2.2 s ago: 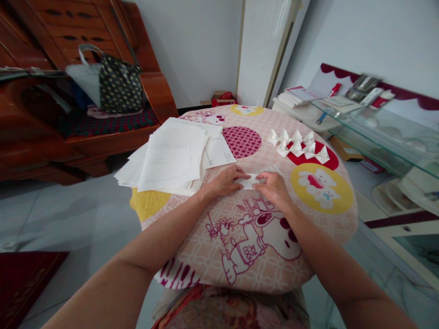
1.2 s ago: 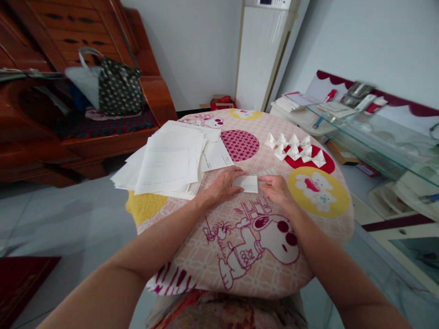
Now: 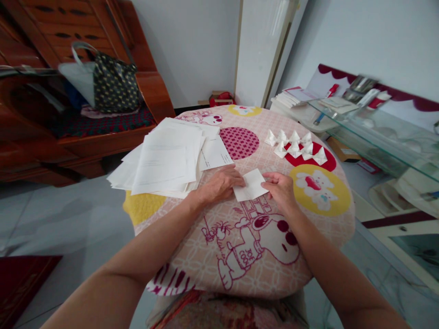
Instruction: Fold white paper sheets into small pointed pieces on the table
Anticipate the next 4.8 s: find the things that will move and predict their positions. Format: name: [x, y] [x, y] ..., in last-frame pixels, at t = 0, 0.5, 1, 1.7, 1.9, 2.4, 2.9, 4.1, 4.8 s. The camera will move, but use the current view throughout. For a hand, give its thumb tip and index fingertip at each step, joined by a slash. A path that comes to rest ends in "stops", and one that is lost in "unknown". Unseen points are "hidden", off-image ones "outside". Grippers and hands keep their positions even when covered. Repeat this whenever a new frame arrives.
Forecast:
left hand: [234, 187]/[245, 191] [231, 186]/[240, 193] [232, 192]/[238, 195] [238, 190]/[239, 193] [240, 186]/[238, 189] [238, 185]/[236, 186] [238, 184]/[236, 186] [237, 184]/[236, 186] [236, 186]/[237, 181]

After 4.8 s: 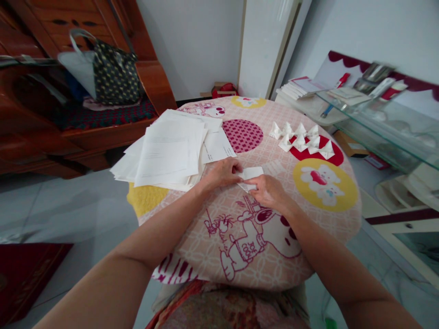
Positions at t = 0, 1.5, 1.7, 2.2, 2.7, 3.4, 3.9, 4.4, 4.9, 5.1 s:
left hand: [239, 179]/[240, 174] [237, 179]/[244, 182] [237, 179]/[245, 181] [240, 181]/[246, 185] [240, 185]/[246, 189] [239, 193]/[248, 196] [238, 193]/[246, 196] [239, 197]/[250, 196] stops
right hand: [251, 192]/[242, 185] [252, 191]/[244, 189] [257, 195]/[249, 196] [264, 190]/[253, 176] [257, 188]/[250, 188] [251, 176]/[250, 181] stops

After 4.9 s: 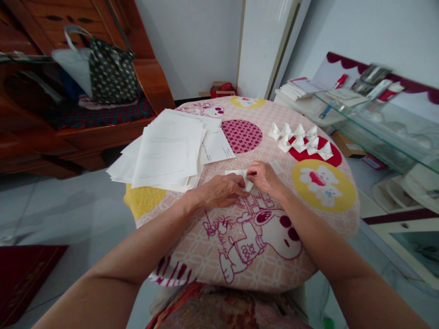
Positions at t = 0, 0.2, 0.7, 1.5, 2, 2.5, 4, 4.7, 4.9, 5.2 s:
right hand: [249, 176]/[248, 182] [248, 176]/[247, 182] [248, 176]/[248, 180] [253, 185]/[245, 173] [262, 173]/[256, 167] [249, 177]/[244, 171] [258, 172]/[252, 173] [259, 172]/[255, 173] [258, 173]/[256, 173] [257, 173]/[256, 165]

